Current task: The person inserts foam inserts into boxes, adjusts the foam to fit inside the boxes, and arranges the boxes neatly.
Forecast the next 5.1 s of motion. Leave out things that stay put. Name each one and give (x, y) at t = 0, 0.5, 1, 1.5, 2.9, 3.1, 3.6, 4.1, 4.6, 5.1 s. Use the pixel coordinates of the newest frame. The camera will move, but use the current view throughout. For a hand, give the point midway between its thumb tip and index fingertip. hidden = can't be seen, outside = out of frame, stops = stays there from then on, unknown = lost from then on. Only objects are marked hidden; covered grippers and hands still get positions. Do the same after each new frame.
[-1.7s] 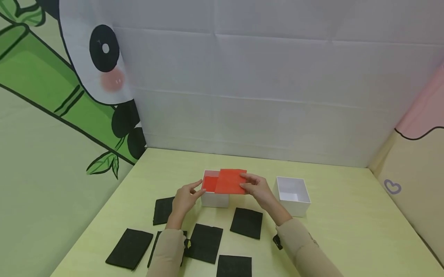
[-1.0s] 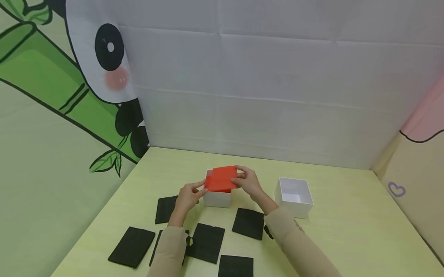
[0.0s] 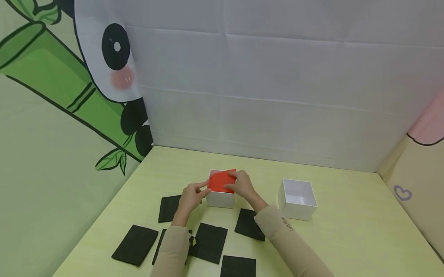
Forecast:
right hand: (221, 179) (223, 177) (220, 181) (217, 184) (224, 186) (222, 187) (216, 195) (216, 194) (221, 191) (226, 188)

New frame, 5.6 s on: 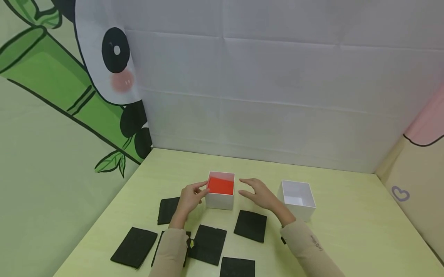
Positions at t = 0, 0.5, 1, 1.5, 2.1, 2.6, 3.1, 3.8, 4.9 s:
left hand: (203, 185) (203, 184) (205, 187) (208, 191) (212, 197) (216, 199) (221, 202) (236, 207) (244, 227)
right hand: (232, 185) (245, 183) (266, 182) (282, 185) (292, 191) (297, 194) (301, 197) (303, 199) (304, 204)

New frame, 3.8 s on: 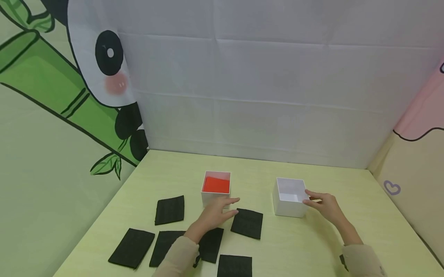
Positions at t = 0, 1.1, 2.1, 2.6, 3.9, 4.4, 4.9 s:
black foam sheet: (247, 223) (247, 223) (249, 224) (250, 224) (251, 220) (256, 215) (260, 202)
left hand: (232, 206) (240, 224) (238, 226) (238, 226) (240, 216) (244, 206) (246, 196)

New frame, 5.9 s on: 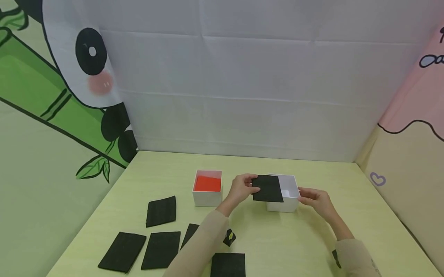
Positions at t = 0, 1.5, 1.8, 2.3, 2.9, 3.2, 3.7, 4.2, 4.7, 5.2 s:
black foam sheet: (267, 189) (279, 185) (278, 186) (282, 185) (281, 185) (282, 186) (283, 188) (283, 192) stops
left hand: (252, 182) (265, 177) (267, 179) (267, 180) (263, 176) (265, 178) (268, 183) (273, 193) (274, 201) (272, 200)

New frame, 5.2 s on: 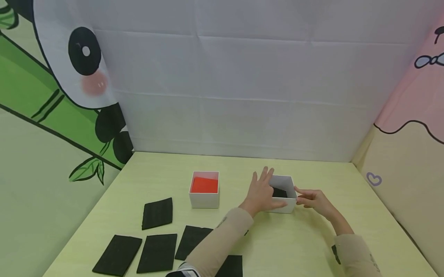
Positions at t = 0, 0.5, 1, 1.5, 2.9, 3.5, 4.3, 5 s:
left hand: (269, 201) (270, 203) (270, 203) (271, 196) (262, 201) (250, 209) (234, 234) (229, 258)

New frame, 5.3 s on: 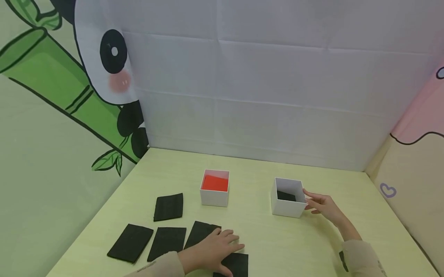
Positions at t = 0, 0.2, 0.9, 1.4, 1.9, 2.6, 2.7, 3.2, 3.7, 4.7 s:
black foam sheet: (234, 266) (234, 266) (235, 266) (234, 265) (233, 262) (239, 244) (241, 241) (247, 230) (252, 225) (261, 205)
left hand: (233, 261) (232, 263) (229, 267) (231, 263) (232, 255) (236, 236) (238, 233) (243, 225) (248, 218) (251, 196)

